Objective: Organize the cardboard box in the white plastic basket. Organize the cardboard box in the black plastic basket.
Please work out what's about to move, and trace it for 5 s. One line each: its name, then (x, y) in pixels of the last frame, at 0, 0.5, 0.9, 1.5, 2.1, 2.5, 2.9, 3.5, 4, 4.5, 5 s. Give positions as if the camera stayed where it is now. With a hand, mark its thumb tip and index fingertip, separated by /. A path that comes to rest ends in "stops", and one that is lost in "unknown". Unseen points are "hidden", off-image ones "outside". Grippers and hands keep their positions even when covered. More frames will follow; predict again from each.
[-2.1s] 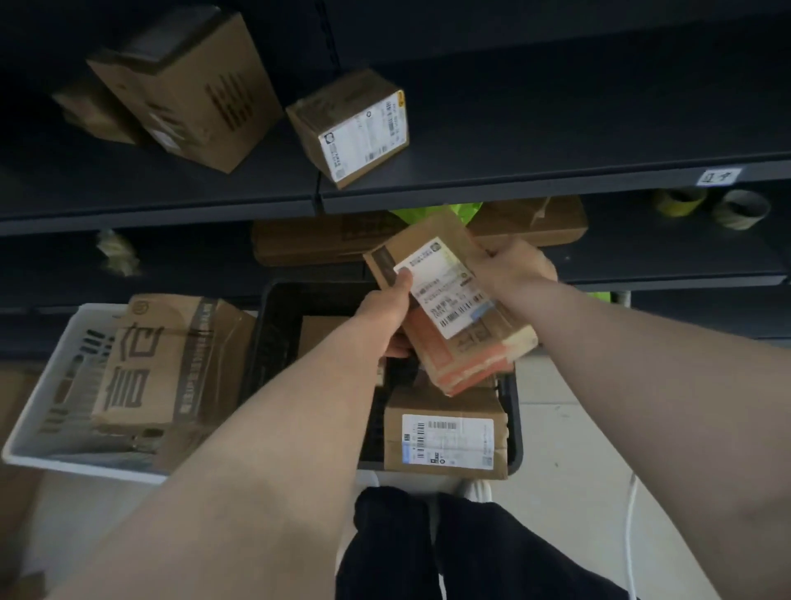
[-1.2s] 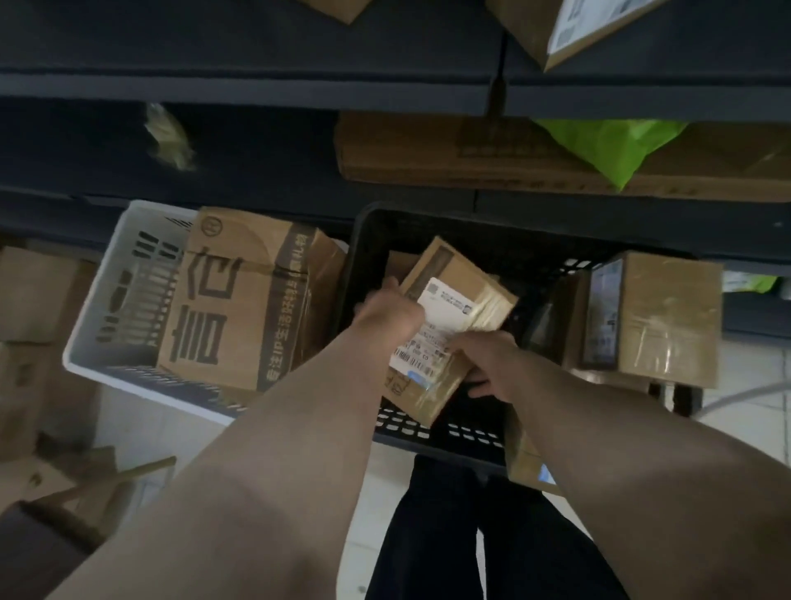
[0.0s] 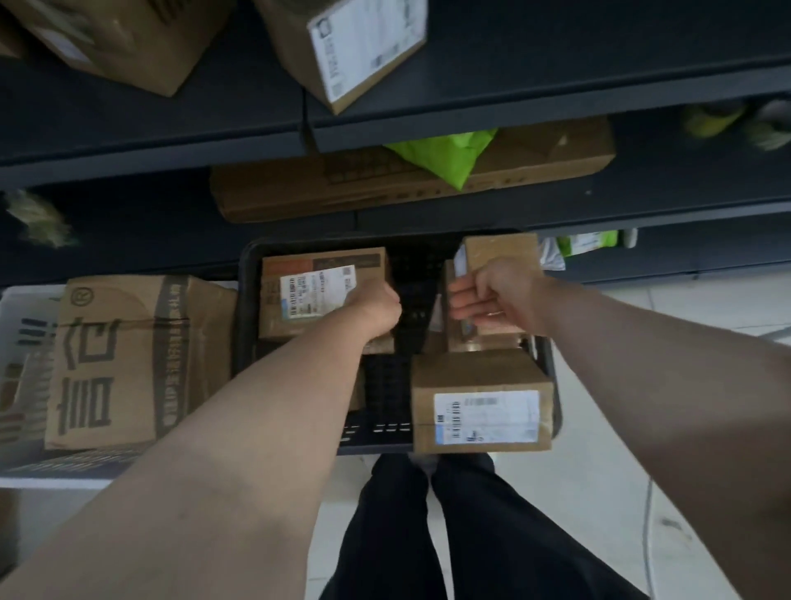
small cardboard box with large white label: (481, 402) (497, 414) (480, 425) (482, 416) (481, 406) (460, 393) (474, 389) (477, 383) (474, 393) stops
small taped cardboard box with label: (498, 272) (498, 272) (498, 272) (504, 278) (530, 275) (512, 275) (483, 276) (481, 263) (473, 270) (452, 285) (444, 299)
left hand: (398, 303)/(400, 305) (455, 365)/(429, 375) (451, 372)/(436, 388) (467, 444)/(450, 364) (488, 436)/(449, 369) (454, 403)/(419, 354) (493, 394)/(415, 349) (456, 388)/(427, 370) (413, 363)/(413, 355) (432, 381)/(426, 384) (388, 384)/(392, 388)
right hand: (486, 303)/(449, 297) (543, 378)/(541, 391) (523, 380)/(524, 385) (459, 314)/(533, 259) (509, 304)/(569, 238) (504, 320)/(550, 233) (477, 334)/(516, 242) (473, 313)/(523, 228) (465, 318)/(518, 237) (446, 331)/(488, 253) (437, 346)/(482, 266)

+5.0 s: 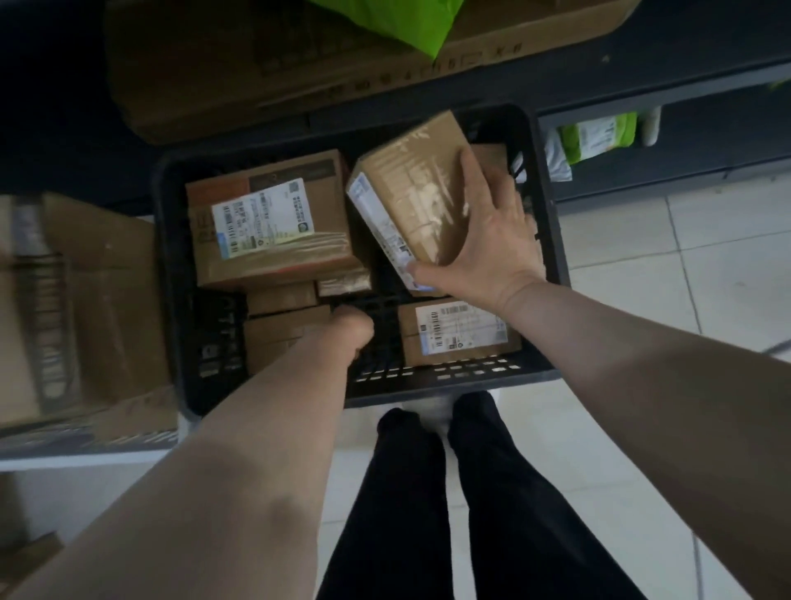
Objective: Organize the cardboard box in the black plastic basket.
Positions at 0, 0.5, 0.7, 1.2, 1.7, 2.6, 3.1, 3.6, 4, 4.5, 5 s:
small taped cardboard box with label: (414, 202) (350, 313) (348, 316) (373, 349) (353, 325) (374, 334) (387, 340) stops
larger plain cardboard box with tape strip: (491, 167) (491, 167) (491, 167) (491, 167) (491, 167) (450, 215) (415, 220) (449, 205) (450, 207) (431, 195) (344, 99)
flat cardboard box with yellow-marked label: hidden hidden hidden (448, 230) (448, 230) (448, 230) (448, 230) (448, 230) (443, 232) (435, 236) (424, 240)
left hand: (364, 326)/(369, 330) (260, 331)/(276, 334) (253, 351)/(269, 356) (358, 326)/(349, 334) (326, 306)/(336, 338) (441, 234)/(400, 231) (477, 274)/(365, 230) (439, 280)/(401, 165) (456, 278)/(392, 178) (466, 267)/(368, 186) (390, 209)/(261, 90)
right hand: (410, 268)/(464, 150) (378, 376)/(389, 232) (381, 381)/(381, 250) (391, 298)/(370, 302) (374, 321)/(390, 309) (471, 261)/(482, 263) (463, 267)/(452, 263) (488, 224)/(468, 245) (509, 231)/(497, 243) (492, 162)/(466, 177) (481, 219)/(482, 221)

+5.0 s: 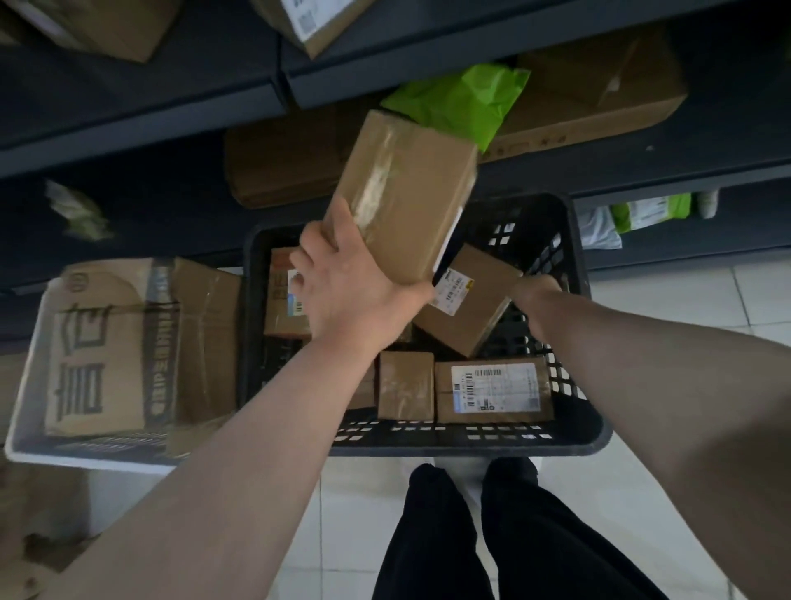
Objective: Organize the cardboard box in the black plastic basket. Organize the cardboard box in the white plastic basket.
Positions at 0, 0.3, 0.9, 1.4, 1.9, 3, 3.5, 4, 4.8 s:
small cardboard box with large white label: (493, 390) (493, 390) (493, 390) (493, 390) (493, 390) (493, 390) (486, 375) (490, 372) (487, 390)
larger plain cardboard box with tape strip: (402, 198) (334, 252) (333, 263) (333, 263) (333, 263) (496, 303) (501, 279) (484, 260) (481, 264)
flat cardboard box with yellow-marked label: (467, 298) (470, 297) (458, 294) (480, 278) (489, 312) stops
left hand: (432, 286)/(340, 194) (391, 302)/(290, 246) (489, 338)/(447, 270) (465, 308)/(500, 249) (468, 297)/(490, 261) (486, 370)/(477, 251) (484, 329)/(519, 229) (464, 306)/(490, 240) (423, 422)/(440, 340)
right hand: (518, 290)/(521, 290) (484, 304)/(489, 303) (498, 274)/(505, 254) (508, 311)/(521, 283) (474, 327)/(471, 332) (547, 345)/(543, 347) (519, 355)/(512, 354) (509, 384)/(514, 388) (490, 386)/(490, 385)

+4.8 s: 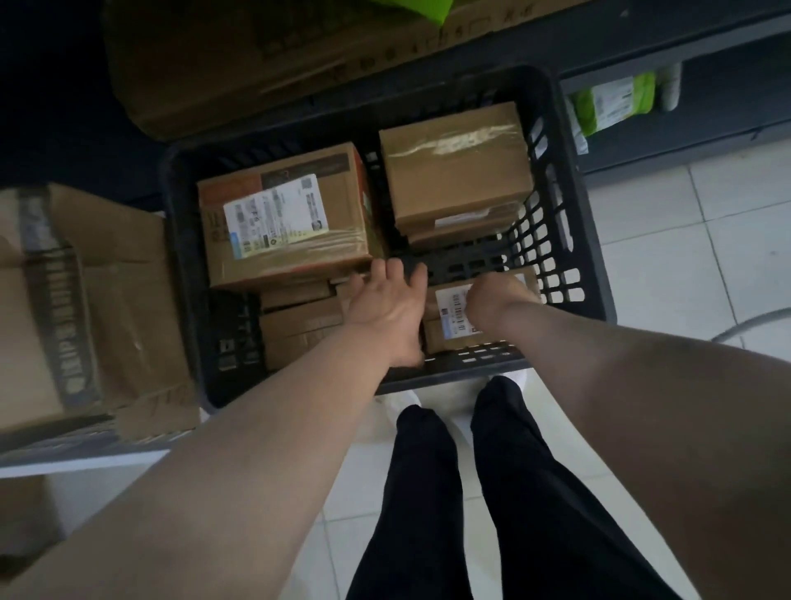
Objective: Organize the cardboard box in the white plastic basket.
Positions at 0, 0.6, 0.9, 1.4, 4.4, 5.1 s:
small taped cardboard box with label: (381, 322) (499, 303) (495, 305) (506, 313) (464, 298) (464, 298)
left hand: (412, 354)/(418, 262) (441, 270)/(436, 281) (474, 268)/(452, 302) (427, 249)/(460, 297) (288, 342)/(301, 353) (401, 306)/(402, 299)
right hand: (479, 304)/(477, 304) (550, 257)/(559, 254) (533, 275)/(530, 247) (526, 346)/(492, 290) (392, 310)/(379, 314) (433, 251)/(401, 243)

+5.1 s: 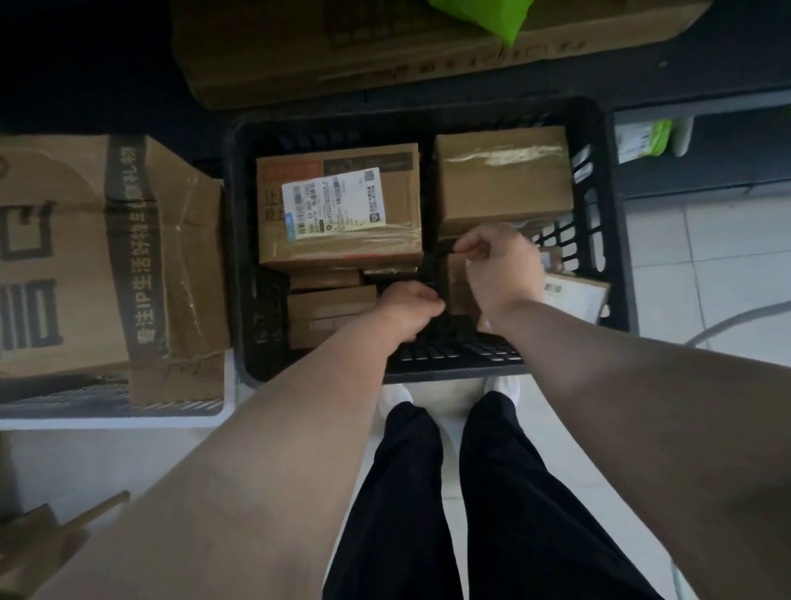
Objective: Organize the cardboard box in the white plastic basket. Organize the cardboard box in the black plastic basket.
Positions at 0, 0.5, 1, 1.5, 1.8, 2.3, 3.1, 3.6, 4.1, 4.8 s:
orange-printed cardboard box with white label: (339, 208) (339, 208) (339, 208) (339, 208) (339, 208) (339, 208) (339, 208) (345, 204) (342, 220) (318, 262)
small taped cardboard box with label: (569, 297) (561, 313) (425, 320) (431, 328) (418, 306) (428, 293) (412, 304) stops
left hand: (442, 301)/(440, 295) (520, 260)/(481, 277) (406, 266)/(343, 283) (429, 335)/(352, 316) (439, 306)/(342, 289) (442, 325)/(399, 293) (367, 287)/(305, 274) (315, 228)/(269, 238) (364, 284)/(316, 307) (313, 315)/(291, 279)
right hand: (486, 253)/(456, 242) (562, 257)/(559, 248) (442, 301)/(441, 269) (456, 307)/(449, 304) (443, 303)/(438, 308) (497, 300)/(487, 236) (470, 224)/(452, 213) (393, 217)/(419, 235) (390, 174)/(408, 164) (349, 277)/(367, 241)

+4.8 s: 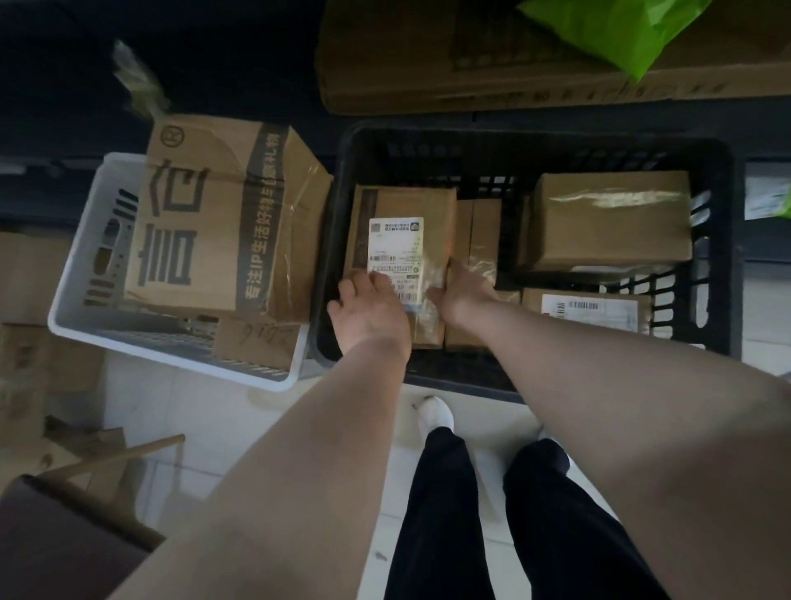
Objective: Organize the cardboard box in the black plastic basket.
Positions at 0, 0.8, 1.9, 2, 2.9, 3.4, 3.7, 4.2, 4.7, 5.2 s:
orange-printed cardboard box with white label: (399, 262) (425, 252) (449, 209) stops
small taped cardboard box with label: (476, 324) (476, 324) (476, 324) (476, 324) (491, 315) (492, 326) (498, 331) (487, 329) (495, 329) (510, 318)
left hand: (385, 309)/(373, 273) (466, 278)/(397, 208) (444, 238)/(470, 212) (436, 240)/(452, 239) (460, 291)/(451, 301) (481, 361)/(474, 285) (469, 362)/(487, 287) (459, 342)/(443, 285) (470, 351)/(473, 287) (490, 362)/(489, 293)
right hand: (426, 281)/(449, 251) (486, 266)/(452, 298) (483, 300)/(462, 296) (496, 298)/(481, 307) (514, 302)/(521, 317) (516, 320)/(516, 333) (516, 328)/(513, 339) (514, 318)/(513, 334) (541, 324)/(548, 324) (586, 353)/(576, 272)

